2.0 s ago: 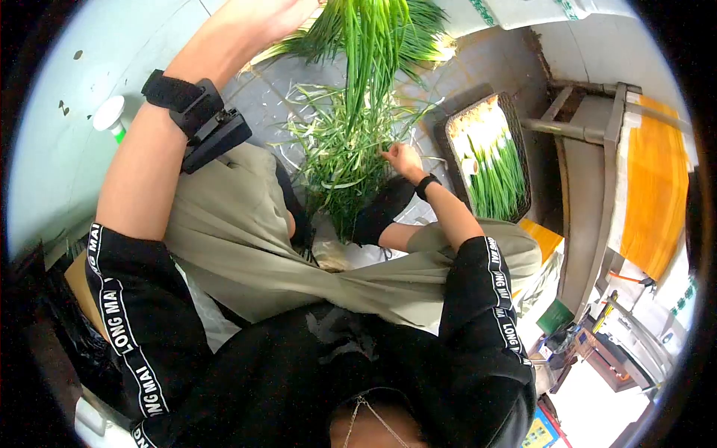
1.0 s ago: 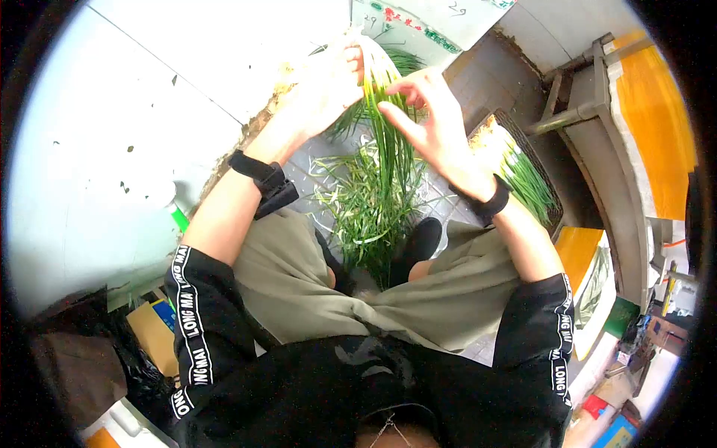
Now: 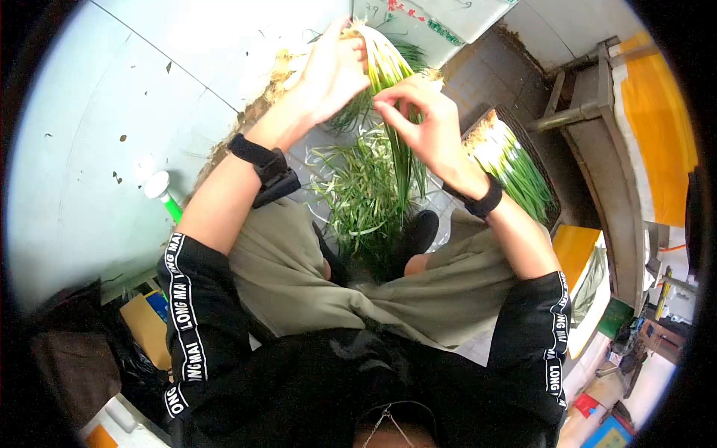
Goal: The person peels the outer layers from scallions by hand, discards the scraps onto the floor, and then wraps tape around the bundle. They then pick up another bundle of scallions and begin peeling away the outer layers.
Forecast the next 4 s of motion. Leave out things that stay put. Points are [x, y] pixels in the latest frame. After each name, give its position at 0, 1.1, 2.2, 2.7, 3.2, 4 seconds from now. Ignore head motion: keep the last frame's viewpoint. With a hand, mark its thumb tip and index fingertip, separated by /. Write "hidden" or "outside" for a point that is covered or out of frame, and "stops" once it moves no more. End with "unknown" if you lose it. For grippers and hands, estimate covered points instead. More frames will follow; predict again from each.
bundle of scallions: [394, 95] [318, 97] [325, 105] [331, 106] stops
left hand: [344, 14]/[387, 37] [248, 27]/[291, 17] [273, 26]/[309, 26] [285, 24]/[321, 28] [293, 26]/[321, 31] [294, 25]/[323, 28]
right hand: [382, 104]/[383, 97] [414, 193]/[412, 169] [414, 187]/[416, 186] [407, 188]/[410, 192] [409, 187]/[412, 192] [415, 177]/[417, 172]

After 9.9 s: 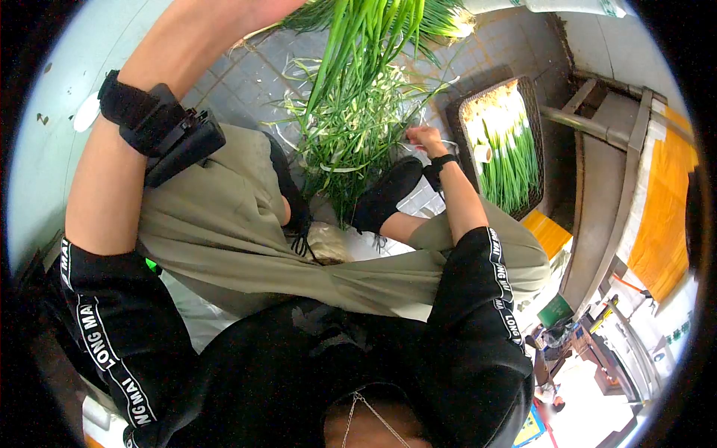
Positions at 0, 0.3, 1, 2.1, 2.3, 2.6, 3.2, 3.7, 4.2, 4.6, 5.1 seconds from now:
bundle of scallions: [375, 22] [375, 23] [373, 26] [485, 41] [500, 46] [465, 28] [435, 3] [464, 10] [432, 1] outside outside

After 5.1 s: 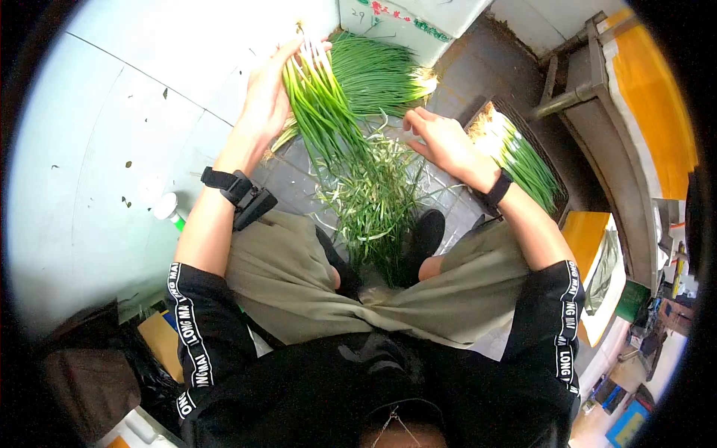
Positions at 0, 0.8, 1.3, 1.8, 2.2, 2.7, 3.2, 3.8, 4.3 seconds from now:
bundle of scallions: [319, 103] [327, 112] [325, 107] [324, 107] [331, 110] [367, 117] [389, 92] [375, 94] [368, 100]
left hand: [296, 38]/[313, 33] [310, 43]/[332, 40] [304, 45]/[328, 42] [309, 49]/[334, 50] [313, 50]/[333, 47] [372, 63]/[387, 61] [381, 69]/[378, 65] [369, 57]/[373, 50] [368, 43]/[383, 38]
right hand: [412, 138]/[410, 126] [413, 150]/[403, 139] [398, 178]/[388, 168] [409, 176]/[403, 167] [405, 100]/[395, 107] [395, 89]/[393, 71] [408, 74]/[402, 65] [394, 67]/[389, 61] [407, 93]/[403, 59]

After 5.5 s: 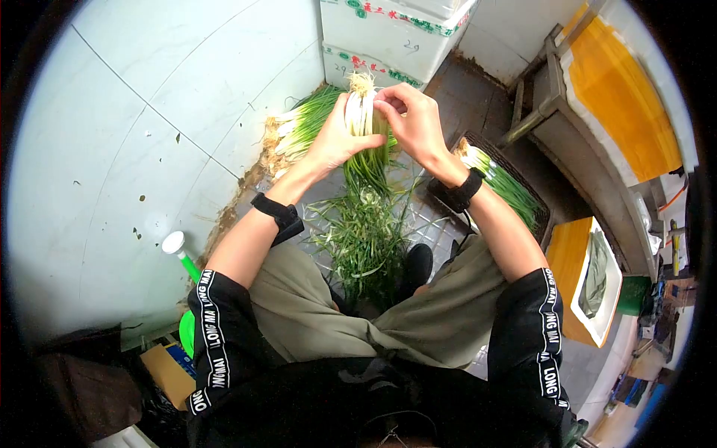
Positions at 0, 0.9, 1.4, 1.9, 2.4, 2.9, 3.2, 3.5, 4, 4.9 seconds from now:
bundle of scallions: [366, 151] [366, 156] [367, 161] [356, 156] [361, 158] [354, 160] [353, 156] [363, 187] [351, 146] [348, 145]
left hand: [384, 134]/[369, 98] [389, 133]/[383, 111] [390, 138]/[385, 115] [383, 126]/[376, 97] [380, 129]/[376, 107] [383, 127]/[381, 103] [384, 120]/[381, 108] [395, 167]/[396, 147] [368, 128]/[372, 111] [358, 117]/[354, 103]
right hand: [378, 100]/[381, 93] [373, 93]/[377, 86] [381, 83]/[381, 77] [367, 103]/[372, 86] [383, 106]/[389, 100] [387, 96]/[385, 91] [389, 90]/[386, 85] [422, 56]/[426, 54] [402, 166]/[397, 149] [358, 137]/[357, 123]

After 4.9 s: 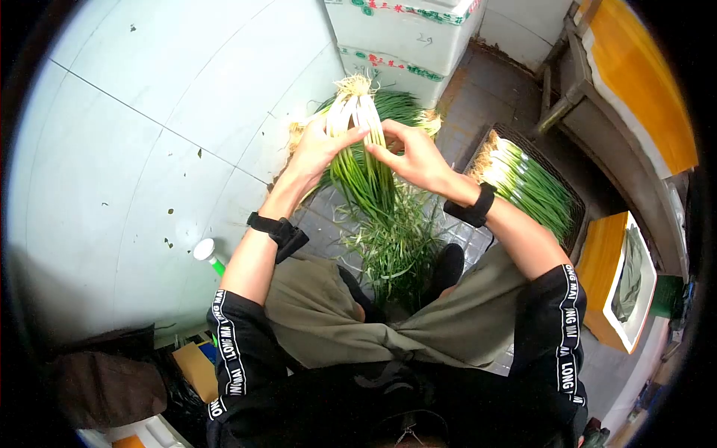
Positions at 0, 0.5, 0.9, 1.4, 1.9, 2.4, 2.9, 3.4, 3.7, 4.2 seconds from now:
bundle of scallions: [358, 157] [357, 114] [370, 147] [380, 153] [378, 160] [375, 157] [376, 159] [372, 159] [383, 163] [376, 166]
left hand: [365, 127]/[362, 110] [366, 104]/[363, 94] [339, 99]/[343, 86] [369, 127]/[369, 97] [367, 129]/[367, 91] [363, 132]/[361, 92] [365, 124]/[359, 92] [370, 124]/[369, 97] [376, 131]/[369, 98] [373, 126]/[364, 102]
right hand: [368, 148]/[367, 131] [362, 120]/[370, 103] [363, 108]/[363, 95] [369, 109]/[385, 96] [361, 113]/[368, 98] [373, 100]/[377, 92] [376, 98]/[380, 93] [402, 81]/[406, 78] [379, 103]/[396, 97] [375, 108]/[381, 105]

